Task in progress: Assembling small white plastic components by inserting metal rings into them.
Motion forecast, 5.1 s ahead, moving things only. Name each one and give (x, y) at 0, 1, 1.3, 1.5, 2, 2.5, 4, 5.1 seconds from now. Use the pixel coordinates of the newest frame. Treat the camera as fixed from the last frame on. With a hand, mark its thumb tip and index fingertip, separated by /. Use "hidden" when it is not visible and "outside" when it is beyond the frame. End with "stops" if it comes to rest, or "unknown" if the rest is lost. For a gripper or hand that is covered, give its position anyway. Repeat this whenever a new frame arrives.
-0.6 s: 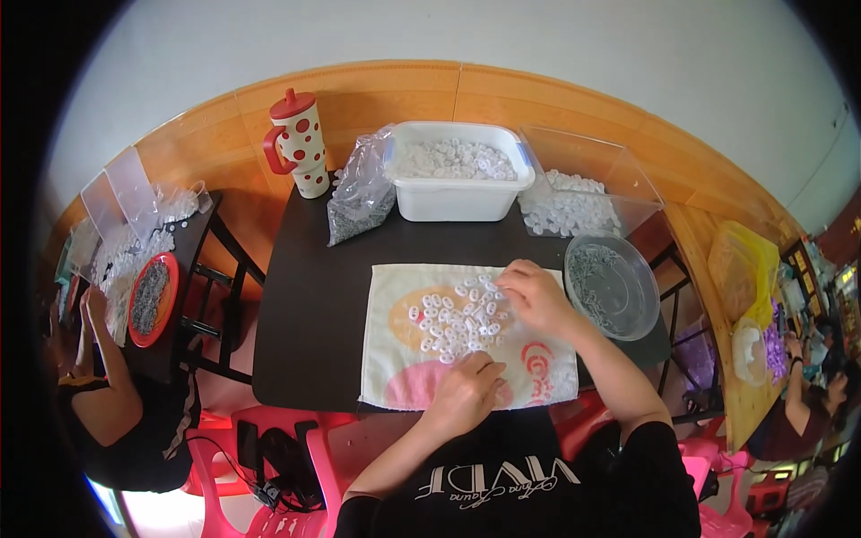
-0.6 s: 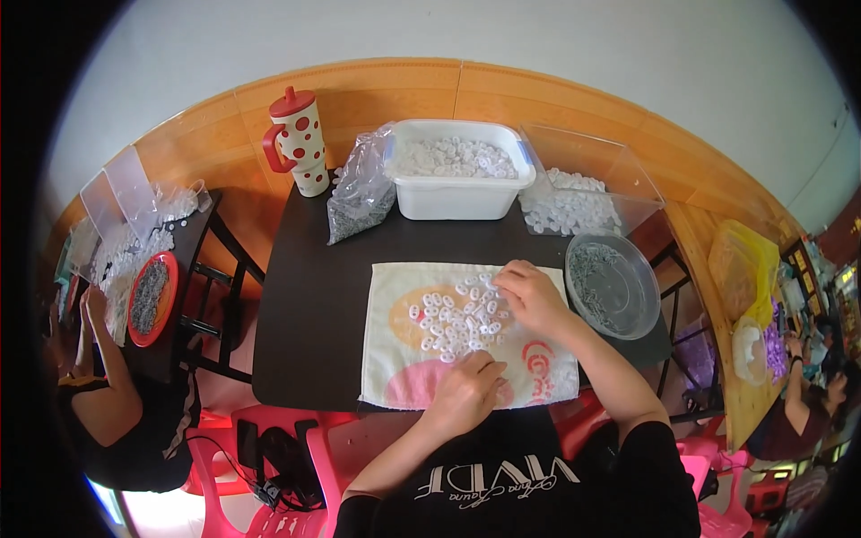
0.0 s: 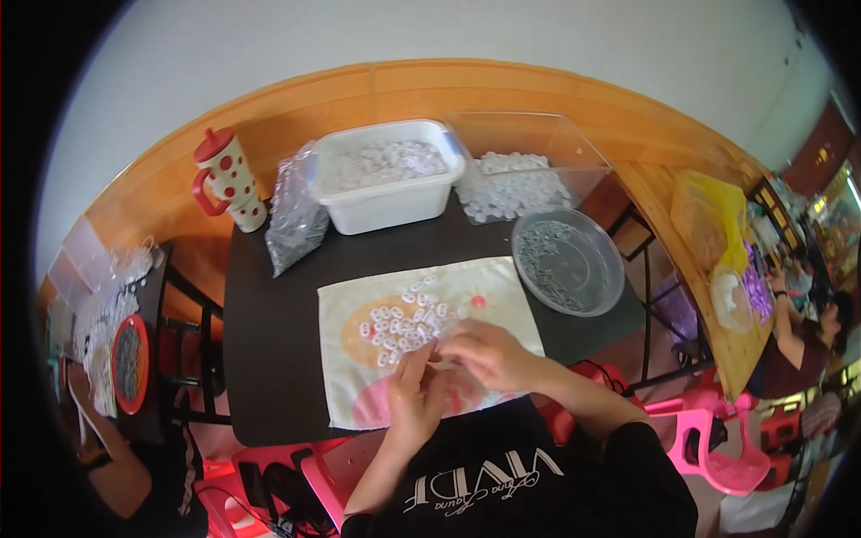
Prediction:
pinch of small metal rings: hidden hidden (554, 265) (559, 266) (552, 274) hidden (501, 321) (468, 333)
left hand: (442, 374)/(441, 349) (451, 368)/(456, 358) (443, 360)/(447, 349) (445, 363)/(448, 348) (463, 372)/(472, 356) (446, 340)/(453, 327) (456, 333)/(457, 312) (461, 348)/(465, 329)
right hand: (460, 356)/(448, 349) (567, 253)/(557, 246) (560, 263)/(558, 261) (557, 263)/(556, 262) (555, 267)/(555, 265) (495, 350)/(493, 343) (505, 328)/(502, 328) (474, 337)/(474, 338)

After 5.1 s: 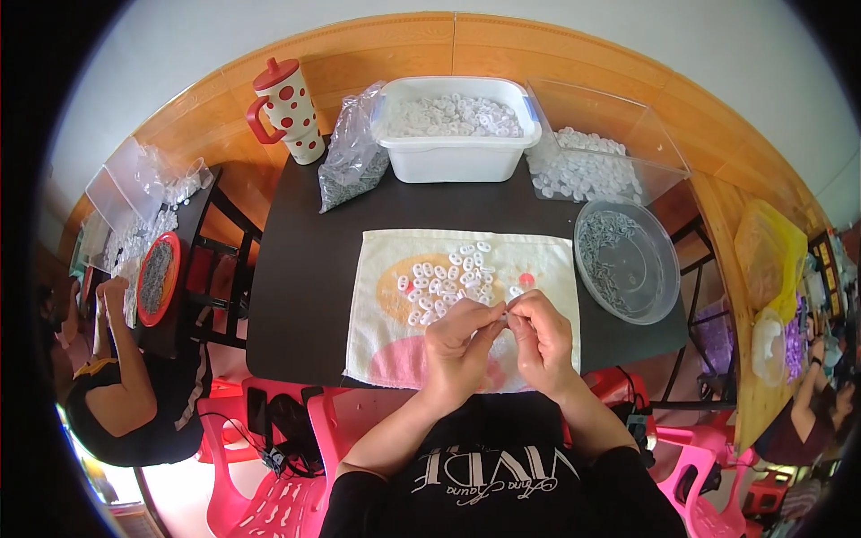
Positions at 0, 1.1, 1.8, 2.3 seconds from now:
left hand: (497, 324)/(506, 306) (497, 324)/(501, 304) (498, 324)/(502, 307) (460, 309)/(457, 289)
right hand: (513, 316)/(513, 318) (511, 309)/(512, 296) (510, 312)/(512, 294) (533, 316)/(529, 310)

